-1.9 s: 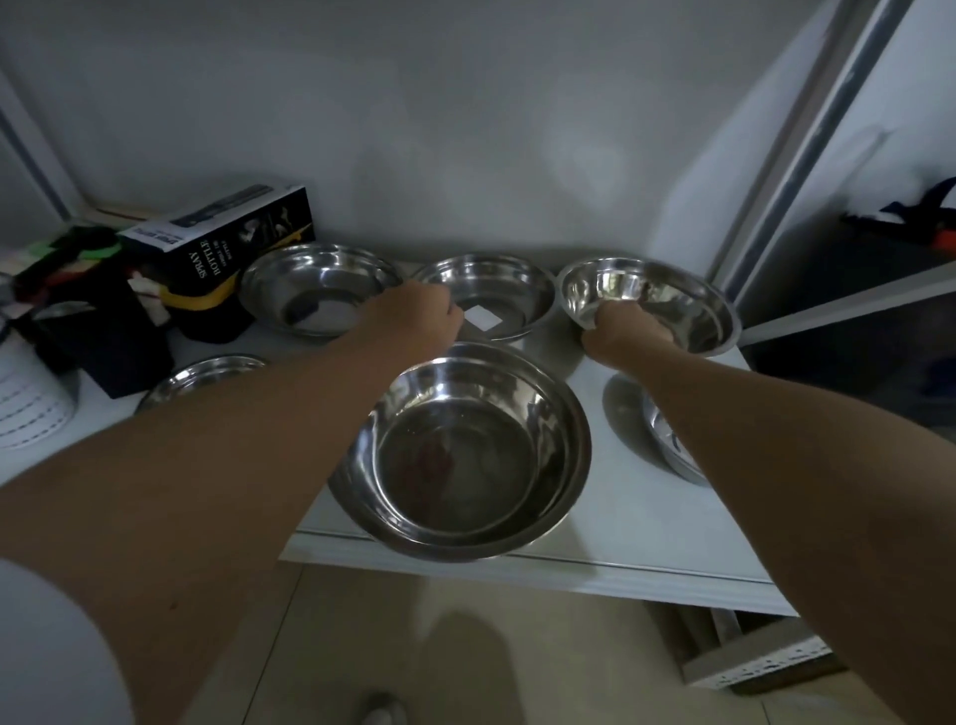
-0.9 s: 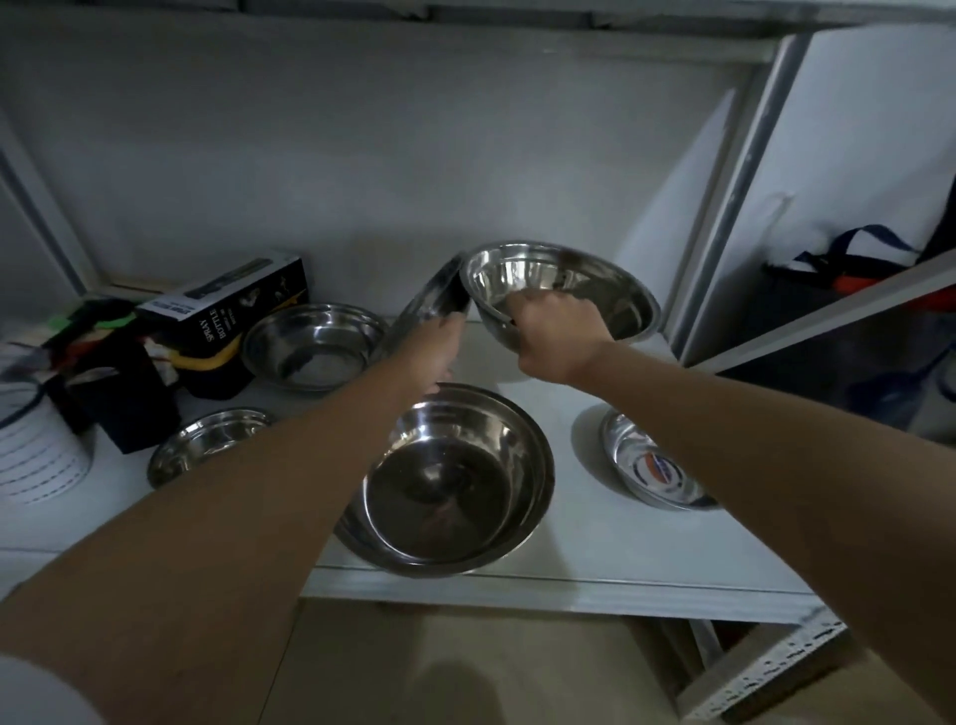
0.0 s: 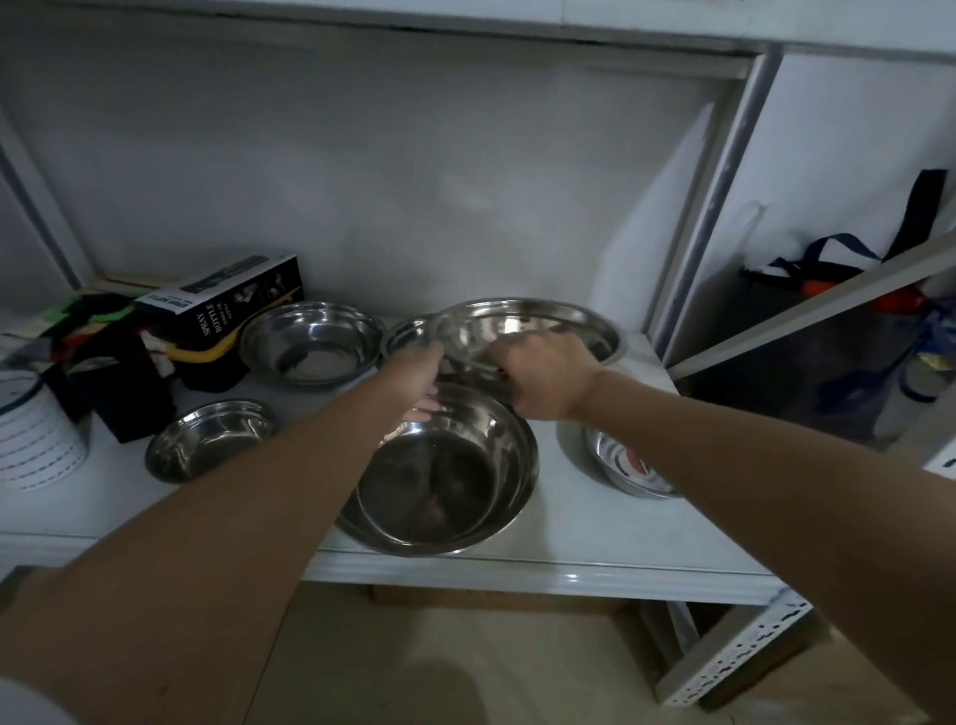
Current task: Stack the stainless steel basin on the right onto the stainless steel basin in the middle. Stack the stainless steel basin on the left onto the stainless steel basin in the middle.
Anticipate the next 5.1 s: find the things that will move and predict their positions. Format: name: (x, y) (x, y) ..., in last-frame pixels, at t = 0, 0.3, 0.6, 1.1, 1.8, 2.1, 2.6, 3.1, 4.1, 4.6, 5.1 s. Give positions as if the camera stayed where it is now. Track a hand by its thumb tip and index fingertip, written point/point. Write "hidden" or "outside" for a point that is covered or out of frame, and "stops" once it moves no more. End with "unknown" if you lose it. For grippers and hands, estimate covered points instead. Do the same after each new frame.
large steel basin: (523, 335) (446, 380) (435, 409) (424, 457) (425, 468) stops
steel basin with white sticker: (411, 341) (415, 338) (420, 335) (420, 335) (420, 335) (425, 331) (471, 324) (472, 297) (437, 339) (442, 340) (448, 303)
medium plain steel basin: (311, 344) (311, 344) (311, 344) (311, 344) (310, 341) (311, 344) (334, 342) (442, 354) (446, 363) (449, 355) (454, 312)
left hand: (442, 340)/(440, 366) (377, 398)/(377, 388) (352, 411)/(354, 407) (327, 445)/(318, 446) (307, 370)/(292, 361) (308, 376)/(297, 378) (315, 359)/(319, 367) (403, 363)/(400, 371) (384, 359)/(375, 363) (389, 359)/(382, 362) (395, 322)/(386, 316)
right hand: (498, 387)/(490, 360) (416, 444)/(419, 405) (509, 375)/(527, 354) (502, 421)/(509, 398) (480, 354)/(483, 351) (481, 368)/(484, 374) (531, 354)/(537, 353) (541, 335)/(545, 332) (499, 363)/(505, 362) (507, 363)/(508, 361) (519, 317)/(528, 308)

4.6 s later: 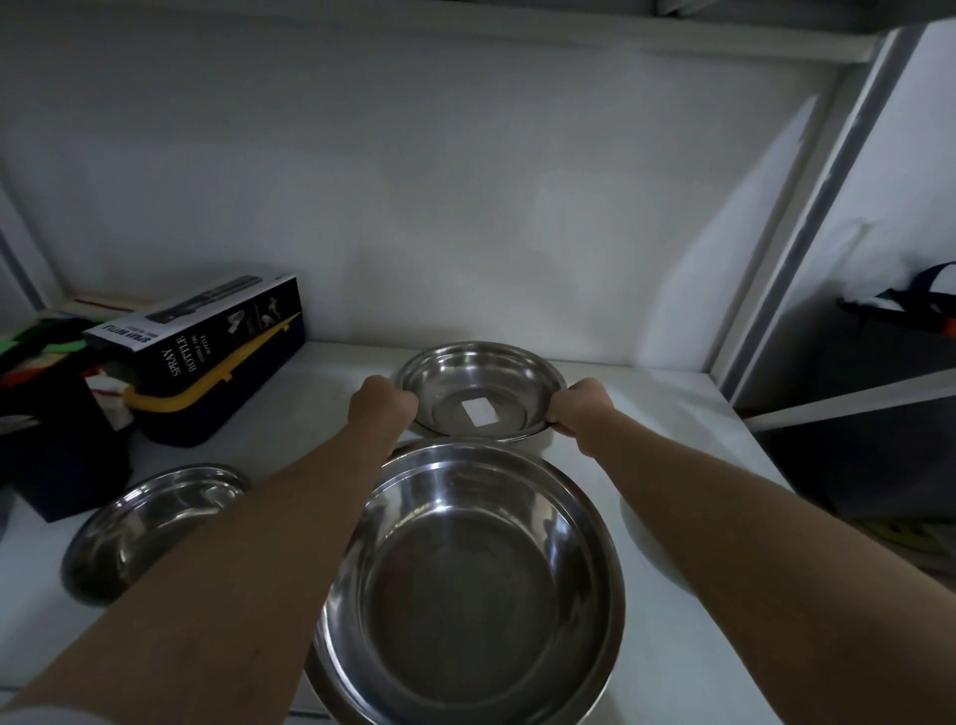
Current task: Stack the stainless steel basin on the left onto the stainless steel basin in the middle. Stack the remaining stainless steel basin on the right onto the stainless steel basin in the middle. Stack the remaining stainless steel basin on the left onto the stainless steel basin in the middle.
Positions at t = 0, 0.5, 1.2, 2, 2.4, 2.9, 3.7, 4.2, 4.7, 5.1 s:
steel basin with white sticker: (480, 392) (495, 345) (475, 528) (467, 623) stops
medium plain steel basin: (480, 401) (496, 355) (476, 547) hidden hidden hidden hidden hidden hidden hidden
small steel basin with red label: (751, 554) (751, 554) (751, 554) (751, 554) (779, 558) (736, 493) (470, 425) (462, 516) (460, 535) (460, 535)
small plain steel basin: (151, 531) (151, 531) (151, 531) (151, 531) (151, 531) (151, 531) (151, 531) (151, 531) (151, 531) (175, 529)
left hand: (404, 406)/(395, 407) (416, 365)/(404, 355) (337, 542)/(341, 537) (514, 483)/(508, 501) (678, 504)/(669, 507) (652, 466)/(640, 465) (364, 428)/(364, 439) (351, 520)/(340, 530) (220, 490)/(216, 516) (116, 530)/(105, 535)
right hand: (553, 414)/(553, 410) (580, 361)/(592, 350) (608, 546)/(602, 527) (700, 492)/(705, 488) (789, 513)/(799, 532) (786, 479)/(780, 490) (552, 419)/(547, 425) (544, 517)/(543, 520) (409, 442)/(423, 438) (184, 489)/(211, 487)

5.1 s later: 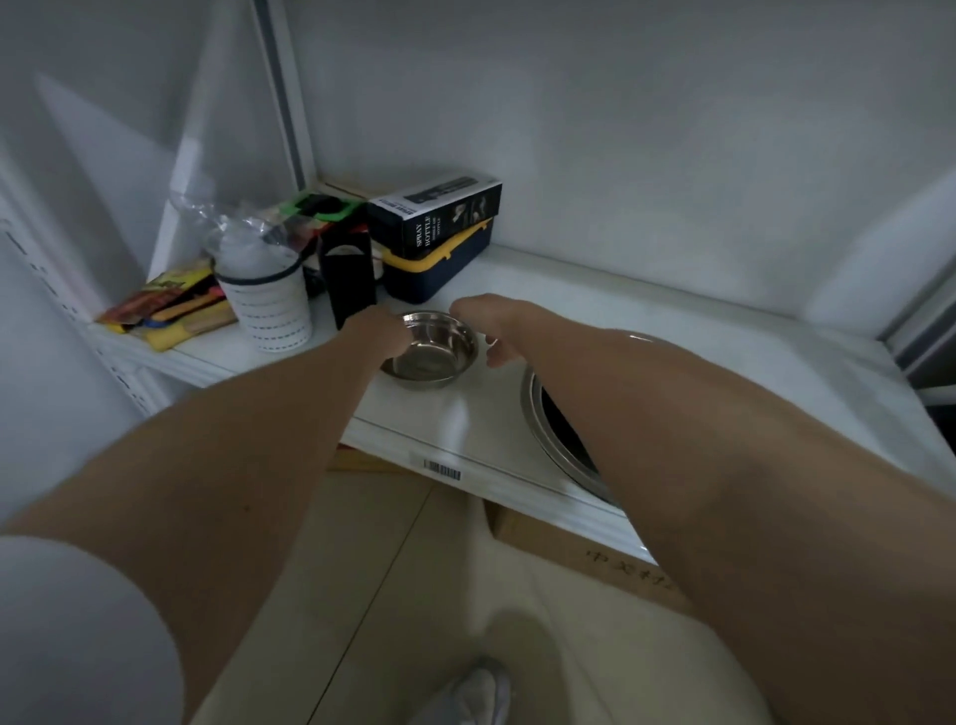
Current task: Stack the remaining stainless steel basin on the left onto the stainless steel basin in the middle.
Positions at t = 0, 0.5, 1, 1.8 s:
small plain steel basin: (427, 348) (437, 324) (556, 307) (632, 406)
left hand: (400, 336)/(385, 341) (398, 313)/(384, 312) (498, 273)/(502, 289) (578, 368)/(584, 376)
right hand: (455, 315)/(458, 323) (461, 296)/(460, 316) (607, 297)/(606, 308) (693, 390)/(687, 396)

